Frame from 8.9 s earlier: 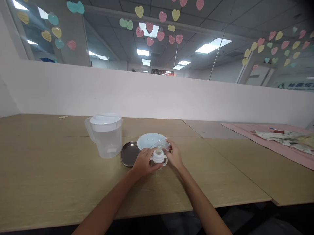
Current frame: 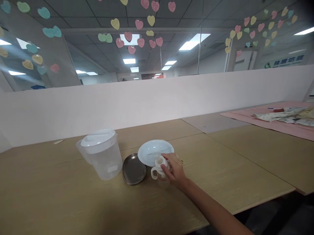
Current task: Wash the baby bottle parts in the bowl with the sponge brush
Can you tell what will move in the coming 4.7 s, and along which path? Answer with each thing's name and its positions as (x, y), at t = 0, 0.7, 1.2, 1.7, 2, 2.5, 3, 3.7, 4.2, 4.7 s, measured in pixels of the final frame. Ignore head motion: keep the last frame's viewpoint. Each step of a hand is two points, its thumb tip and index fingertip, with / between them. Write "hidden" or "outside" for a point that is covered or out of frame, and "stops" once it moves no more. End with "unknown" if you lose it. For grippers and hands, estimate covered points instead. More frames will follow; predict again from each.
white bottle collar ring: (161, 163) (162, 160) (157, 136) (158, 137) (152, 134) (150, 135) (162, 143) (169, 138) (172, 142) (166, 152)
clear silicone nipple: (160, 159) (162, 156) (158, 130) (156, 131) (148, 129) (146, 132) (158, 142) (150, 143) (148, 153) (151, 156)
right hand: (163, 166)/(161, 157) (166, 163)/(161, 155) (160, 138)/(159, 134) (158, 145)/(159, 134) (161, 146)/(161, 138) (157, 151)/(155, 149) (164, 141)/(159, 139) (173, 139)/(167, 136) (169, 143)/(169, 141) (166, 149)/(164, 150)

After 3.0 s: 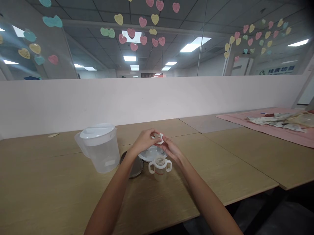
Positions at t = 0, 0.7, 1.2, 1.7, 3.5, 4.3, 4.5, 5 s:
clear plastic pitcher with white lid: (101, 148) (101, 148) (101, 148) (101, 148) (107, 143) (123, 126) (125, 127) (125, 127)
white bottle collar ring: (160, 139) (167, 134) (169, 140) (163, 149) (159, 155) stops
clear silicone nipple: (156, 137) (149, 138) (146, 148) (149, 151) hidden hidden hidden hidden
left hand: (162, 139)/(161, 136) (152, 137)/(150, 138) (144, 152)/(149, 150) (148, 157)/(149, 153) (97, 122)/(86, 121) (132, 121)/(120, 105) (134, 122)/(123, 106) (136, 123)/(126, 106)
right hand: (163, 136)/(157, 135) (172, 134)/(166, 132) (167, 139)/(167, 137) (163, 146)/(161, 146) (177, 144)/(175, 147) (174, 146)/(173, 149) stops

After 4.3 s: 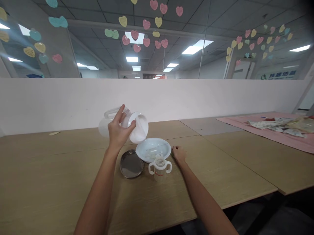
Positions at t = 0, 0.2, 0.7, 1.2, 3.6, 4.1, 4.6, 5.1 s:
clear plastic pitcher with white lid: (125, 126) (127, 127) (127, 127) (127, 129) (108, 139) (106, 141) (104, 145) (104, 145)
left hand: (134, 121)/(123, 106) (136, 122)/(125, 107) (138, 124)/(129, 107) (136, 122)/(125, 107) (92, 121)/(80, 122) unknown

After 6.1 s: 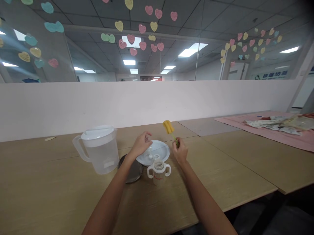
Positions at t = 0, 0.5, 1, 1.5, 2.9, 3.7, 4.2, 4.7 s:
bottle straw with weighted ball: (149, 148) (145, 137) (145, 138) (144, 138) (151, 139) (148, 139) (128, 158) hidden
yellow sponge brush with green handle: (172, 134) (160, 141) (163, 138) (160, 140) (161, 142) (158, 145) (162, 141) (162, 141)
left hand: (150, 143)/(152, 137) (146, 132)/(140, 125) (147, 131)/(139, 124) (144, 135)/(144, 132) (149, 133)/(150, 134) (145, 134)/(145, 134) (129, 149)/(131, 148) unknown
right hand: (175, 142)/(175, 140) (168, 149)/(164, 146) (169, 147)/(166, 142) (168, 148)/(165, 142) (169, 151)/(166, 145) (168, 152)/(164, 147) (170, 150)/(167, 145) (170, 150)/(167, 146)

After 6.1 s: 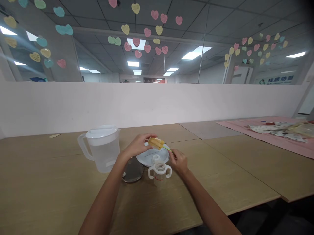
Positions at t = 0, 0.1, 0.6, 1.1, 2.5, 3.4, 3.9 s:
clear bottle cap: (156, 143) (156, 142) (158, 144) (156, 143) (155, 144) (133, 160) hidden
left hand: (153, 147)/(158, 137) (153, 145)/(158, 135) (156, 148)/(162, 139) (154, 145)/(158, 136) (153, 147)/(155, 137) (137, 158)/(138, 153) (156, 155)/(153, 157)
right hand: (170, 153)/(170, 152) (170, 153)/(170, 154) (172, 153)/(173, 158) (168, 155)/(171, 160) (169, 154)/(170, 159) (171, 152)/(172, 157) (172, 151)/(173, 157)

